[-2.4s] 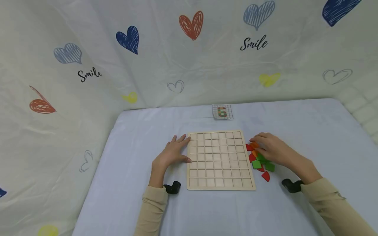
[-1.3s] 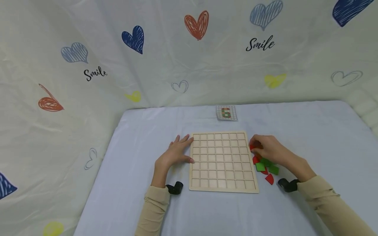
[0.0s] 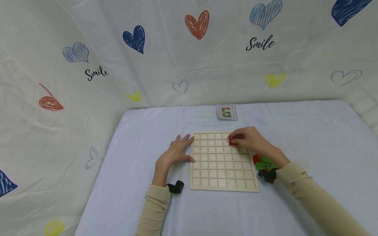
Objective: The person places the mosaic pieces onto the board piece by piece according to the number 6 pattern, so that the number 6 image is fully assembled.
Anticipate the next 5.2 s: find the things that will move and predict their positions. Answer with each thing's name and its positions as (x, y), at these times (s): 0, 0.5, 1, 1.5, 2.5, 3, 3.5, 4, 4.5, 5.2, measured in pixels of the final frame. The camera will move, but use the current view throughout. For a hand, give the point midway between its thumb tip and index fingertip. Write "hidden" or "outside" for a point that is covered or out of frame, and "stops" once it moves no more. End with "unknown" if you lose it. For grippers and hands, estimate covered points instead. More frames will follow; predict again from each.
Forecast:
orange square piece: (260, 146) (260, 146) (260, 146) (260, 146) (260, 147) (259, 147) (259, 145) (258, 144) (252, 143) (234, 141)
right hand: (236, 140) (230, 140) (230, 140) (230, 142) (258, 150) (263, 148) (262, 146) (262, 145) (257, 144) (241, 142)

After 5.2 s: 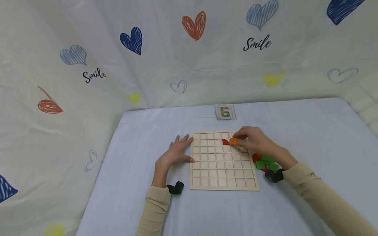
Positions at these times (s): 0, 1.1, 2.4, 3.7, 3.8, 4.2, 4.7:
orange square piece: (233, 141) (218, 142) stops
right hand: (240, 142) (223, 143) (249, 149) (271, 152) (271, 152) (271, 155) (273, 155)

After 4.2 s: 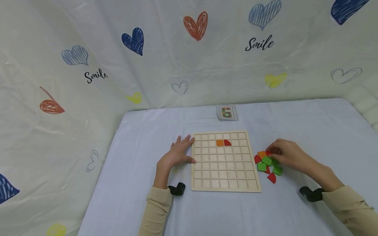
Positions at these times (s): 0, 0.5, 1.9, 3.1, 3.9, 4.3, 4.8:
red quarter-circle piece: (268, 153) (270, 154) (236, 146) (212, 144) stops
right hand: (273, 156) (275, 157) (241, 146) (215, 143) (216, 145) (227, 143) (242, 150)

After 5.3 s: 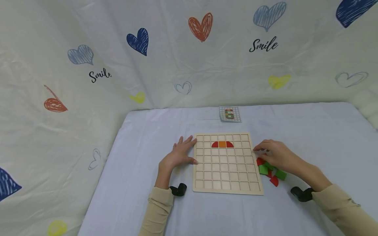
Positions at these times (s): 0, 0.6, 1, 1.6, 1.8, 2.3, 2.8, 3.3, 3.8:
green square piece: (269, 165) (269, 165) (270, 165) (270, 165) (270, 166) (269, 166) (269, 163) (268, 159) (256, 154)
right hand: (261, 155) (271, 162) (274, 167) (273, 167) (273, 167) (273, 167) (274, 165) (273, 158) (262, 155)

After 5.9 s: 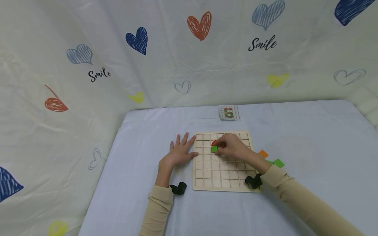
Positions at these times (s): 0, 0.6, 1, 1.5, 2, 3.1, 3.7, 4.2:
right hand: (219, 151) (220, 151) (228, 149) (245, 150) (262, 153) (269, 157) (269, 155) (265, 154)

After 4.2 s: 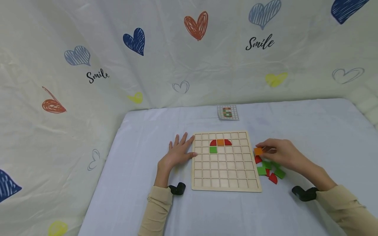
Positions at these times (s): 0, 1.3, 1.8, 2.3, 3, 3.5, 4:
orange square piece: (258, 151) (234, 151) (222, 154) (215, 157) stops
right hand: (264, 153) (240, 153) (227, 157) (220, 158) (219, 159) (223, 156) (241, 151)

